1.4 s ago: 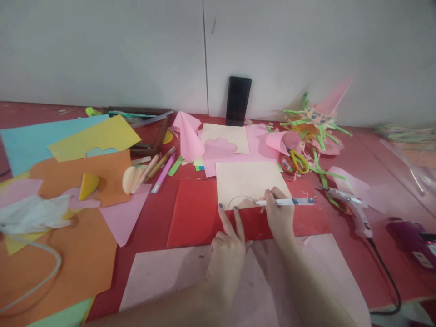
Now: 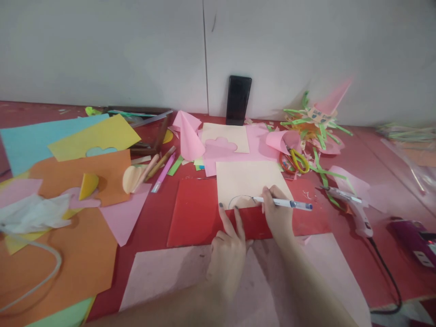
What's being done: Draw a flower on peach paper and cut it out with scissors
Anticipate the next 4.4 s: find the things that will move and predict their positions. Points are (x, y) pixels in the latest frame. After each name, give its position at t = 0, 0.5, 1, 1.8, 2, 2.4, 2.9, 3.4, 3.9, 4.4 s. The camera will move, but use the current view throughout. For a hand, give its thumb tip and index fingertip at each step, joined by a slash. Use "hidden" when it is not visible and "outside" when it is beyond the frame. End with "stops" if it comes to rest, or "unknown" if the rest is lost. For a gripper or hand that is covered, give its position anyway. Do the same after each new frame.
white marker pen: (282, 203) (280, 202) (281, 200) (284, 200) (286, 199) (286, 198) (286, 199) (287, 202) (268, 197) (277, 197)
right hand: (265, 189)/(268, 206) (264, 189)/(267, 206) (264, 188)/(267, 205) (267, 191)/(275, 204) (269, 193)/(276, 206) (268, 194)/(275, 207) (270, 191)/(275, 205) (269, 188)/(271, 205) (252, 184)/(256, 200) (261, 187)/(260, 198)

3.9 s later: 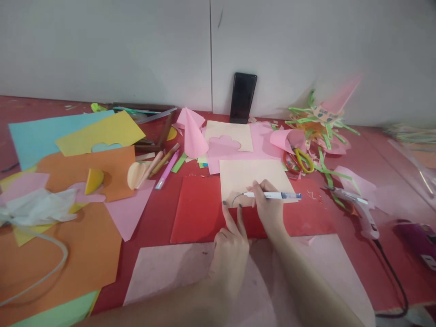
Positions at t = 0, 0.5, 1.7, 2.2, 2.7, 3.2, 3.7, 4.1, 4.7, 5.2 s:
white marker pen: (272, 195) (281, 196) (273, 196) (269, 197) (279, 196) (272, 196) (267, 197) (264, 199) stops
right hand: (256, 182)/(259, 199) (264, 186)/(264, 197) (257, 185)/(261, 199) (252, 185)/(258, 201) (262, 185)/(262, 197) (256, 184)/(260, 201) (249, 186)/(256, 202) (245, 188)/(252, 204) (242, 192)/(250, 208) (239, 194)/(247, 209)

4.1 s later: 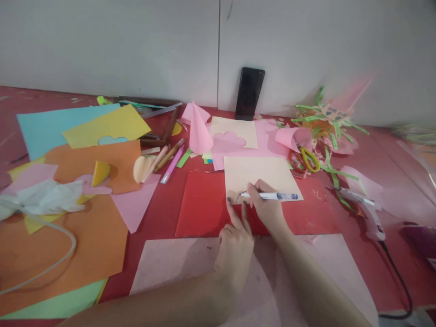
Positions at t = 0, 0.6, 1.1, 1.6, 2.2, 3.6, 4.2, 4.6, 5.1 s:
white marker pen: (268, 196) (266, 197) (266, 197) (328, 192) (329, 192) (324, 191) (319, 190) (315, 188) (314, 189)
left hand: (239, 233)/(245, 209) (240, 231)/(243, 208) (241, 232)/(244, 209) (249, 232)/(244, 207) (247, 227)/(240, 201) (252, 233)/(258, 207) (266, 237)/(261, 211) (266, 240)/(266, 213) (265, 234)/(260, 207)
right hand: (249, 185)/(256, 201) (246, 188)/(254, 204) (244, 190)/(251, 205) (307, 174)/(305, 189) (306, 176)/(303, 187) (299, 175)/(293, 186) (291, 175)/(286, 187) (288, 175)/(285, 187) (285, 176)/(284, 190)

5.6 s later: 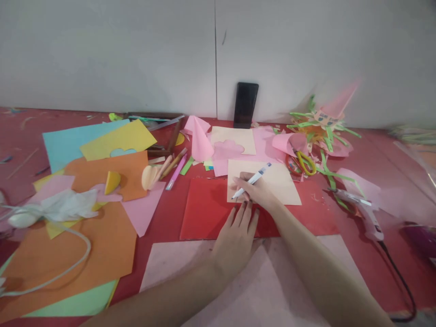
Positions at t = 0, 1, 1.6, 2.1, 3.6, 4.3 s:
left hand: (262, 238)/(256, 212) (234, 232)/(231, 212) (232, 233)/(235, 215) stops
right hand: (234, 178)/(245, 189) (230, 188)/(241, 196) stops

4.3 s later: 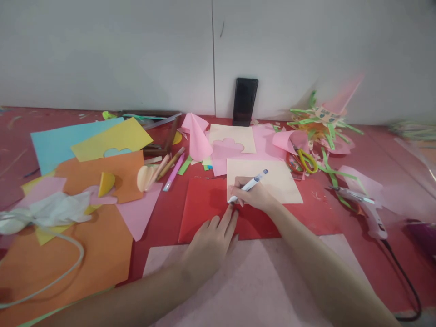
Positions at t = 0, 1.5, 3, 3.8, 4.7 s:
white marker pen: (248, 186) (251, 184) (254, 183) stops
right hand: (230, 189)/(240, 197) (234, 185)/(244, 191) (239, 184)/(249, 190) stops

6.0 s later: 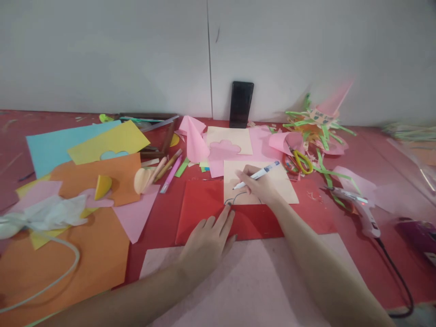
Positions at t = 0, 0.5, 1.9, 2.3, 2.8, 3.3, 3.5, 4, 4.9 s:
white marker pen: (256, 175) (250, 179) stops
right hand: (238, 173)/(247, 184) (232, 179)/(245, 188) (233, 181)/(243, 188) (235, 182)/(245, 187) (233, 180)/(243, 188) (231, 179)/(243, 188) (233, 179)/(242, 188) stops

